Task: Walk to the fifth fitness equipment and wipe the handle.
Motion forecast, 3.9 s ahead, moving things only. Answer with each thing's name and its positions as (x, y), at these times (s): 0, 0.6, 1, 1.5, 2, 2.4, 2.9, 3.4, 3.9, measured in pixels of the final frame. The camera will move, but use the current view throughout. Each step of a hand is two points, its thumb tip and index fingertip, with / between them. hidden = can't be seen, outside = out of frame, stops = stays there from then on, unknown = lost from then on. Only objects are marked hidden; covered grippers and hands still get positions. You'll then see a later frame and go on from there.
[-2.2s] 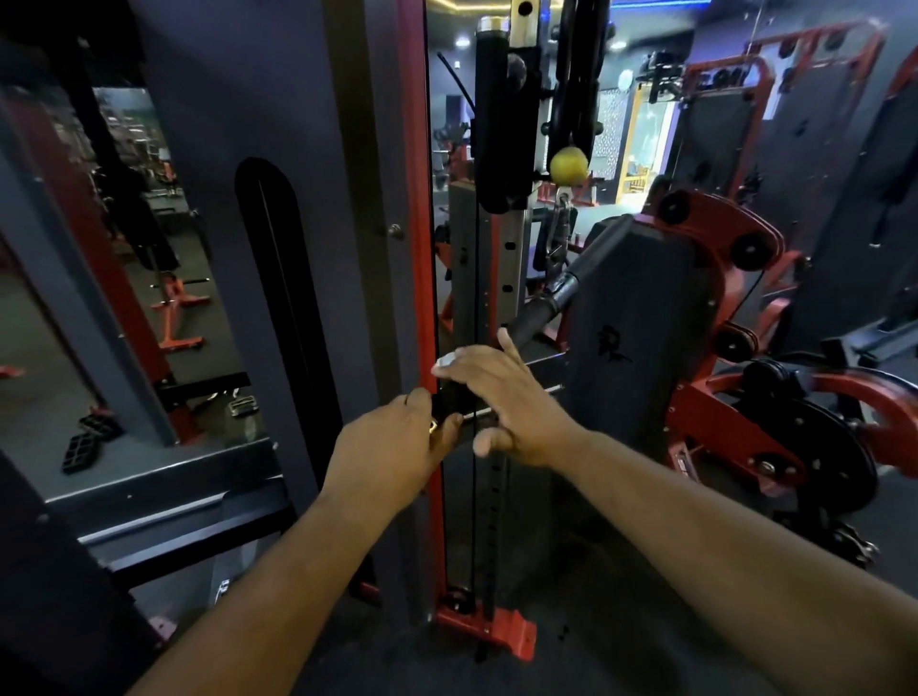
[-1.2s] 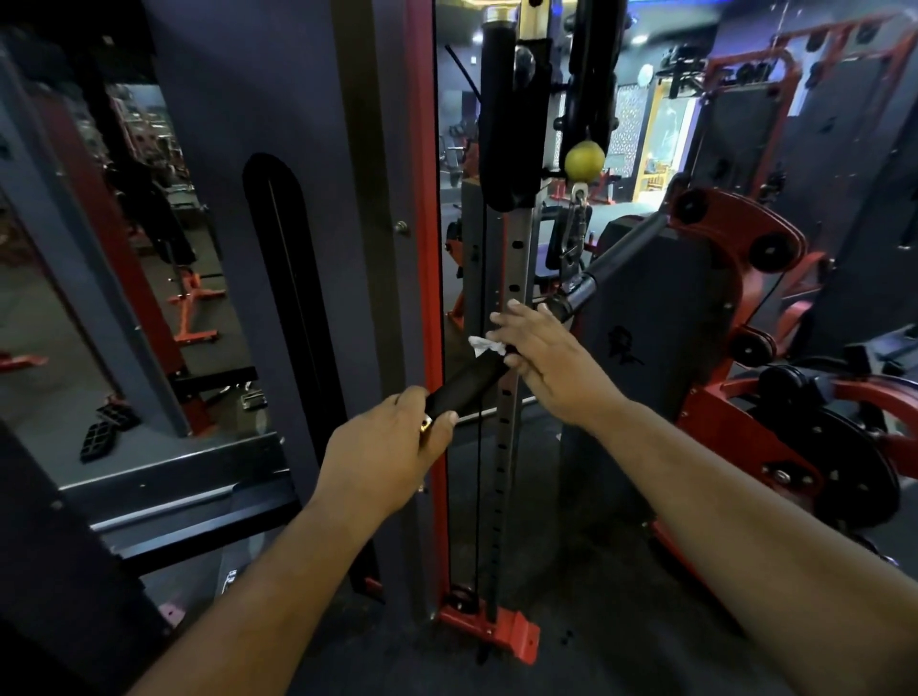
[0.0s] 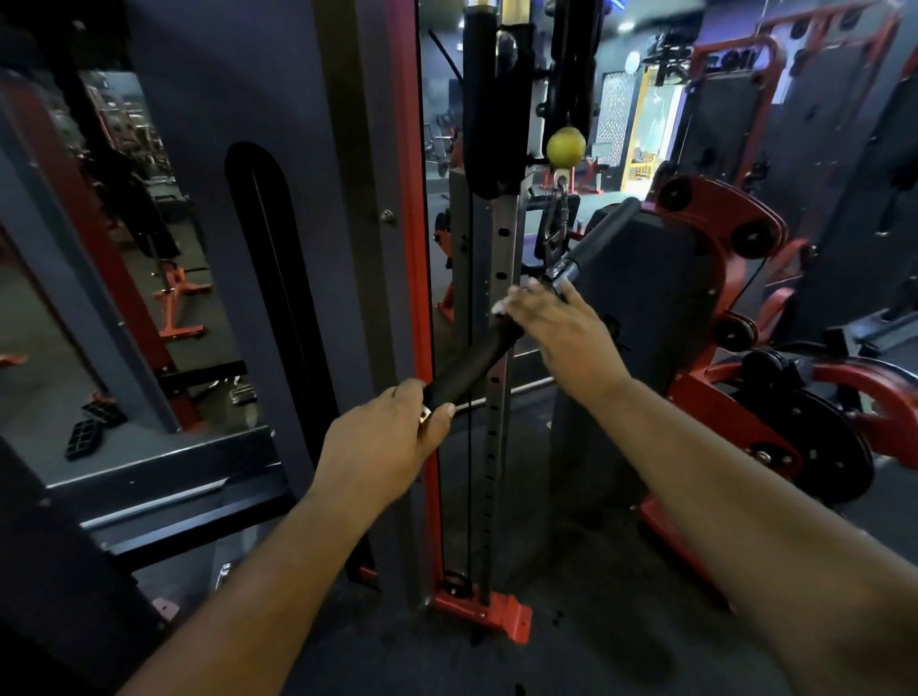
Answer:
white tissue: (499, 307) (539, 336) (550, 330) (499, 355) (572, 295) (482, 349) (442, 367) (492, 305) (504, 314)
black straight cable bar handle: (562, 273) (560, 276) (569, 276) (585, 275) (585, 277) (554, 276) (546, 280) stops
left hand: (448, 400)/(423, 394) (462, 403)/(444, 367) (480, 409)/(455, 384) (495, 410)/(468, 378) (491, 407)/(467, 372) (469, 415)/(441, 389) (444, 419)/(424, 371) (438, 412)/(423, 371) (440, 411)/(423, 368)
right hand: (551, 331)/(507, 293) (544, 330)/(540, 315) (587, 271)/(533, 293) (539, 340)/(493, 357) (583, 314)/(576, 281) (504, 383)/(485, 340) (468, 409)/(449, 359) (497, 348)/(484, 313) (529, 336)/(520, 302)

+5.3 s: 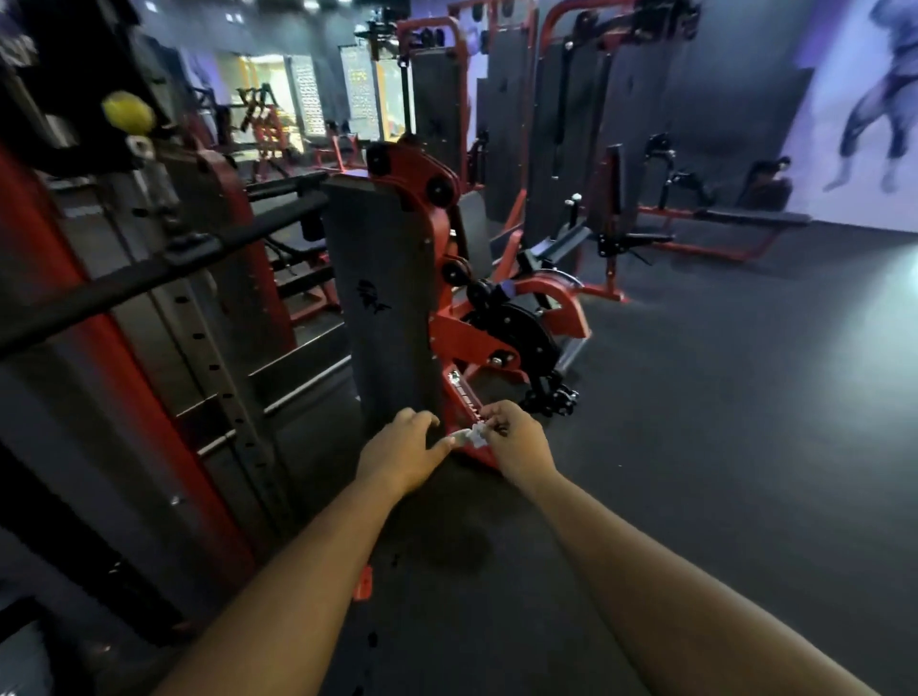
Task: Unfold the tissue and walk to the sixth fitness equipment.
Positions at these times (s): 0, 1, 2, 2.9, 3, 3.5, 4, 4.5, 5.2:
white tissue: (475, 433) (589, 332) (631, 272) (621, 231) (619, 230) (601, 223) (595, 222) stops
left hand: (456, 436)/(437, 413) (566, 331)/(555, 317) (622, 274)/(610, 270) (618, 228)/(618, 228) (613, 229)/(613, 229) (599, 226)/(600, 224) (594, 225)/(596, 222) (590, 215)/(592, 216) (590, 212)/(592, 212)
right hand: (486, 429)/(480, 412) (605, 324)/(596, 323) (640, 266)/(637, 266) (625, 226)/(623, 226) (625, 225)/(623, 225) (607, 221)/(606, 218) stops

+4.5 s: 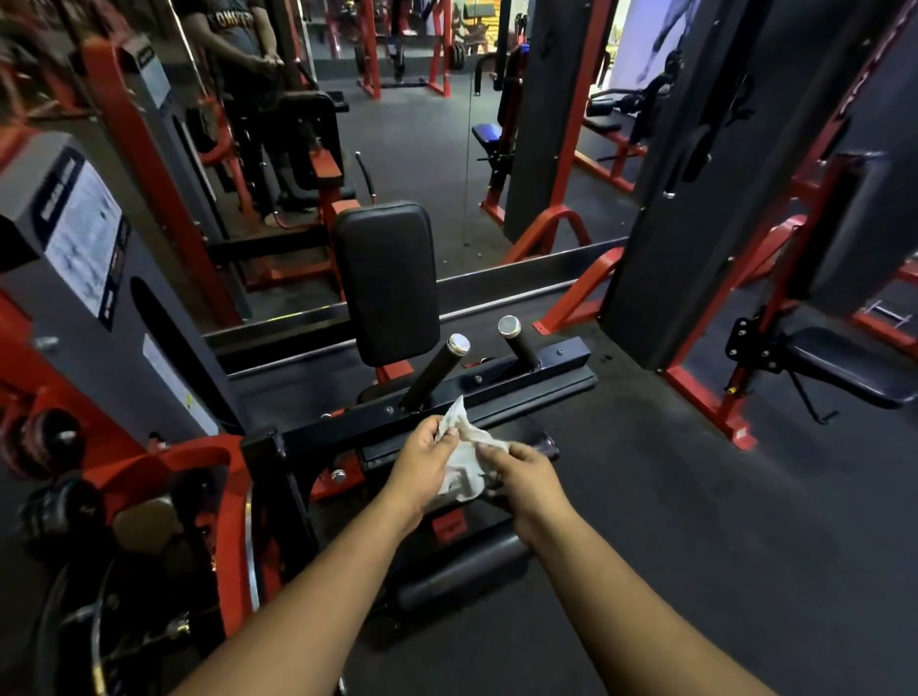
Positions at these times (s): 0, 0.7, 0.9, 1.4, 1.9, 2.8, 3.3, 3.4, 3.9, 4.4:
white tissue: (465, 453) (474, 445) (474, 433) (480, 420) (460, 449) (470, 448) (482, 461) (480, 480) (481, 485) (477, 501)
left hand: (457, 429)/(464, 432) (449, 426)/(458, 428) (439, 419)/(447, 412) (428, 375)/(430, 404) (451, 407)/(453, 380) (488, 408)/(493, 389) (454, 386)/(465, 407) (479, 426)/(486, 445) (474, 441)/(491, 466) (409, 405)/(421, 428)
right hand: (477, 449)/(480, 456) (492, 455)/(493, 444) (510, 435)/(507, 428) (524, 422)/(522, 422) (521, 495)/(541, 505) (477, 477)/(492, 414) (473, 460)/(472, 461) (471, 470)/(463, 466) (477, 498)/(455, 476) (472, 494)/(469, 494)

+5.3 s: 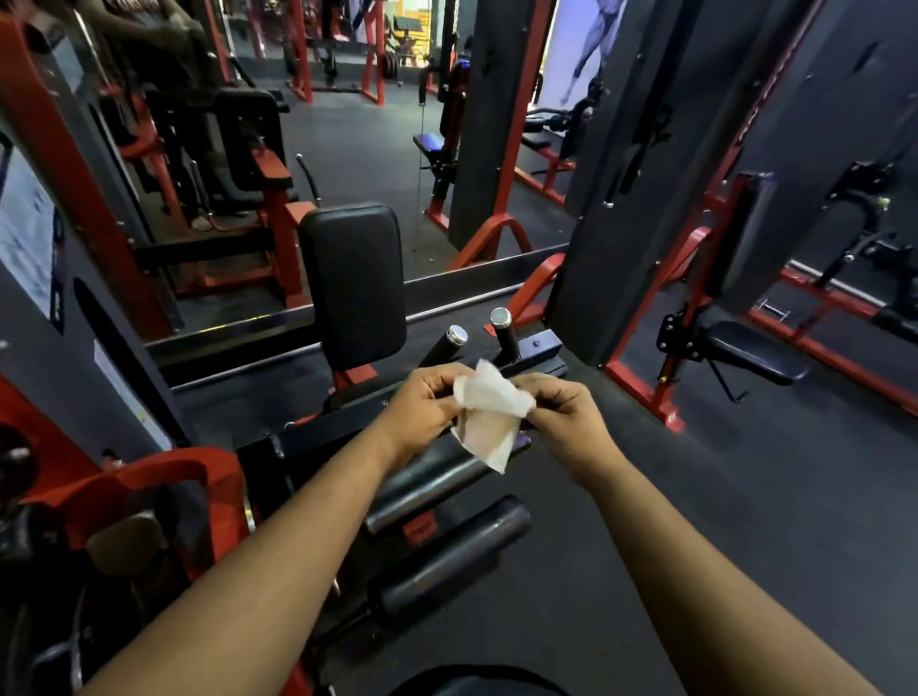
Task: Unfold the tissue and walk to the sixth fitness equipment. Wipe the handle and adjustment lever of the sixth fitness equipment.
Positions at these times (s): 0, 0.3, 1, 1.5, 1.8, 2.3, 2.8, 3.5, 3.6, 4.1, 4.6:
white tissue: (489, 413) (473, 423) (524, 383) (510, 328) (502, 317) (517, 334) (511, 336) (517, 335) (504, 324) (495, 314) (506, 320)
left hand: (469, 405)/(485, 394) (472, 401)/(479, 393) (491, 401)/(484, 380) (479, 375)/(455, 348) (473, 380)/(446, 357) stops
right hand: (514, 418)/(504, 407) (509, 426)/(488, 408) (527, 390)/(523, 373) (512, 337)/(501, 317) (482, 332)/(491, 323) (524, 342)/(507, 321) (536, 358)/(511, 327) (539, 343)/(519, 327) (526, 337)/(506, 314) (522, 334)/(502, 308) (530, 350)/(510, 318)

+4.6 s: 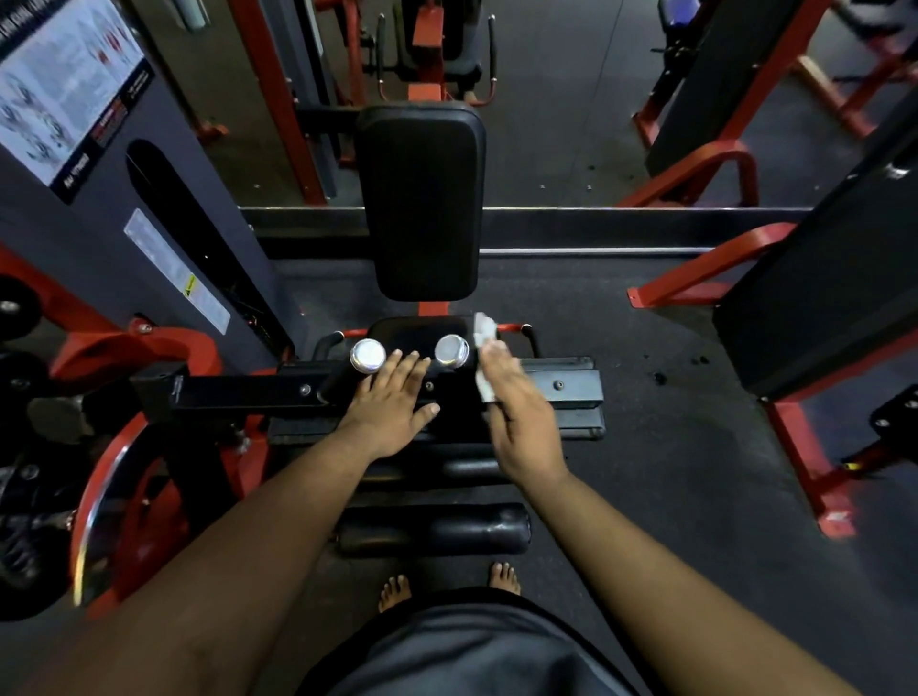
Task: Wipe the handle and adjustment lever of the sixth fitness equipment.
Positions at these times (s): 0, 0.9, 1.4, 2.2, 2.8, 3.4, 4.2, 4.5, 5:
white tissue: (485, 349) (468, 347) (473, 352) (522, 399) (486, 348) (475, 343) (429, 345) (462, 366) (354, 366)
left hand: (434, 403)/(420, 356) (436, 408)/(421, 356) (436, 408)/(422, 356) (434, 412)/(423, 358) (403, 445)/(401, 384) (404, 442)/(403, 383) (319, 432)/(318, 392) (288, 418)/(283, 360) (286, 416)/(284, 360)
right hand: (503, 407)/(491, 348) (439, 396)/(448, 365) (445, 383)/(457, 346) (530, 405)/(527, 382) (494, 376)/(491, 342) (477, 404)/(472, 340) (464, 396)/(437, 356) (477, 421)/(462, 376) (372, 382)/(353, 371)

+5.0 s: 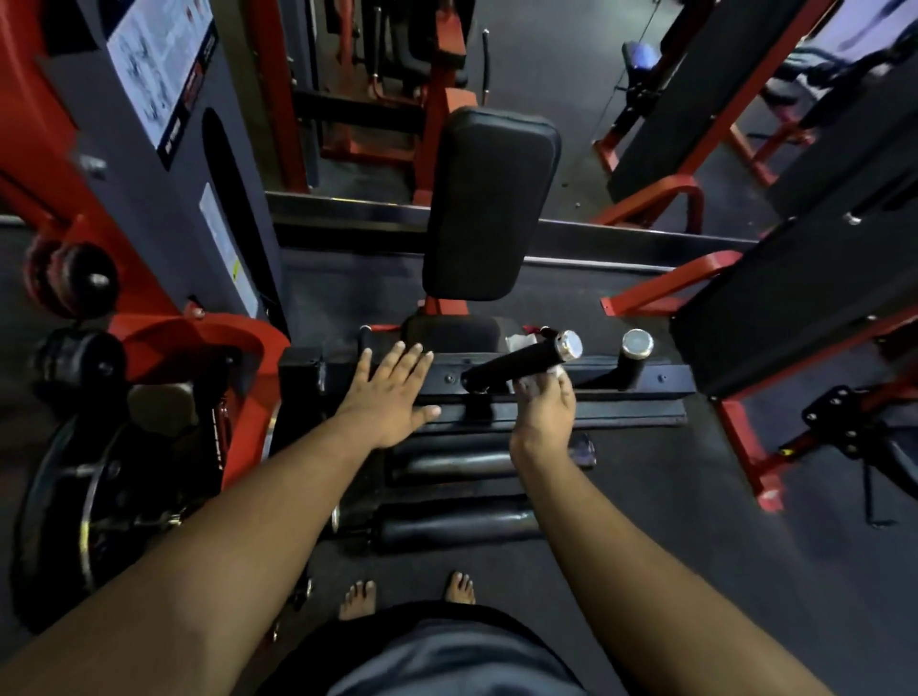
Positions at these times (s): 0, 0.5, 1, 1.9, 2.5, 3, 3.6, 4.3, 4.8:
white tissue: (528, 356) (523, 388) (517, 346) (513, 348) (502, 347) hidden hidden (523, 336) (499, 407)
right hand: (541, 371)/(533, 360) (517, 387)/(509, 393) (541, 354)/(531, 338) (531, 369)/(532, 344) (529, 386)/(515, 354) (471, 402)/(469, 355) (500, 399)/(511, 351) (525, 366)/(521, 338) (523, 431)/(508, 406)

